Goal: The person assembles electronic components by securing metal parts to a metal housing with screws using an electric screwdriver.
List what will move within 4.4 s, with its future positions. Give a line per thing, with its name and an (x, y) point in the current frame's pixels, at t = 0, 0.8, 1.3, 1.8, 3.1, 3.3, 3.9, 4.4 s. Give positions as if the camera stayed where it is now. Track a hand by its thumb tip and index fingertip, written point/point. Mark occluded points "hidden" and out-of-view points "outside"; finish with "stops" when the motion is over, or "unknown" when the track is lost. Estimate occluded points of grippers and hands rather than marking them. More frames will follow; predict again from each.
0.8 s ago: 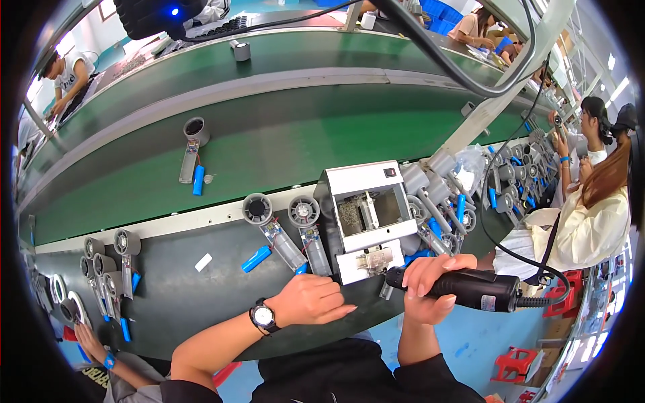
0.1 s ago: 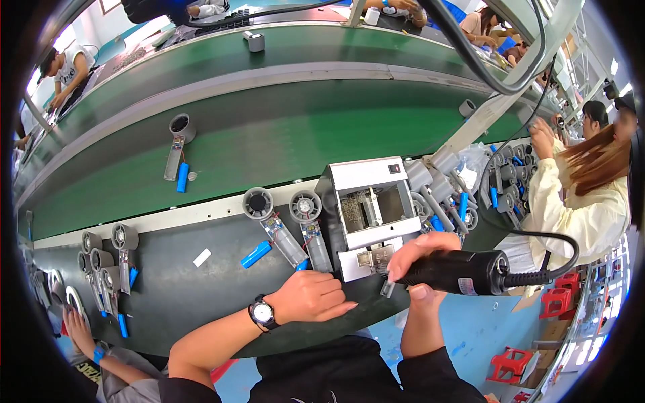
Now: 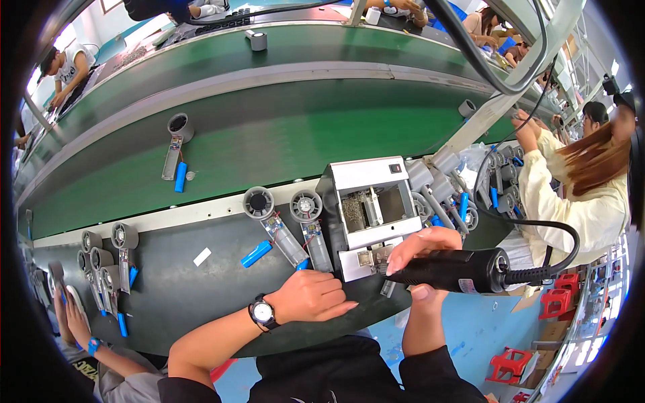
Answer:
black electric screwdriver: (451, 271) (453, 259) (456, 285) (457, 260) (449, 278) (445, 282) (449, 285) (446, 287)
left hand: (351, 303)/(332, 301) (352, 303)/(331, 302) (353, 302)/(330, 301) (351, 300)/(330, 300) (348, 292)/(345, 289) (350, 292)/(344, 288) (349, 292)/(343, 286) (346, 294)/(345, 292)
right hand: (414, 293)/(431, 228) (401, 268)/(422, 232) (396, 272)/(421, 253) (404, 257)/(421, 241) (431, 273)/(442, 256) (421, 280)/(435, 261) (431, 281)/(441, 263) (416, 287)/(430, 267)

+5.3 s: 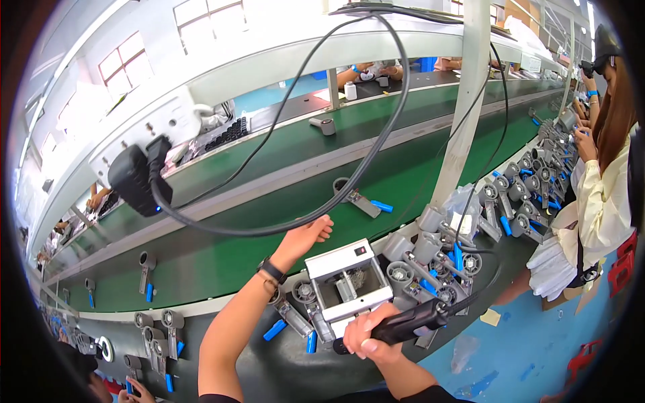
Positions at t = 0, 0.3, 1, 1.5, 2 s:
black electric screwdriver: (395, 328) (395, 327) (397, 323) (386, 336) (333, 377)
gray fan housing with blue battery: (355, 197) (355, 197) (266, 187) (258, 314) (299, 335)
left hand: (325, 218)/(330, 226) (345, 201)/(348, 208) (270, 199)/(268, 192) (258, 315)/(273, 311) (290, 348)/(298, 335)
right hand: (364, 345)/(369, 324) (358, 345)/(365, 325) (371, 338)/(376, 317) (384, 345)/(389, 324) (325, 391)/(344, 369)

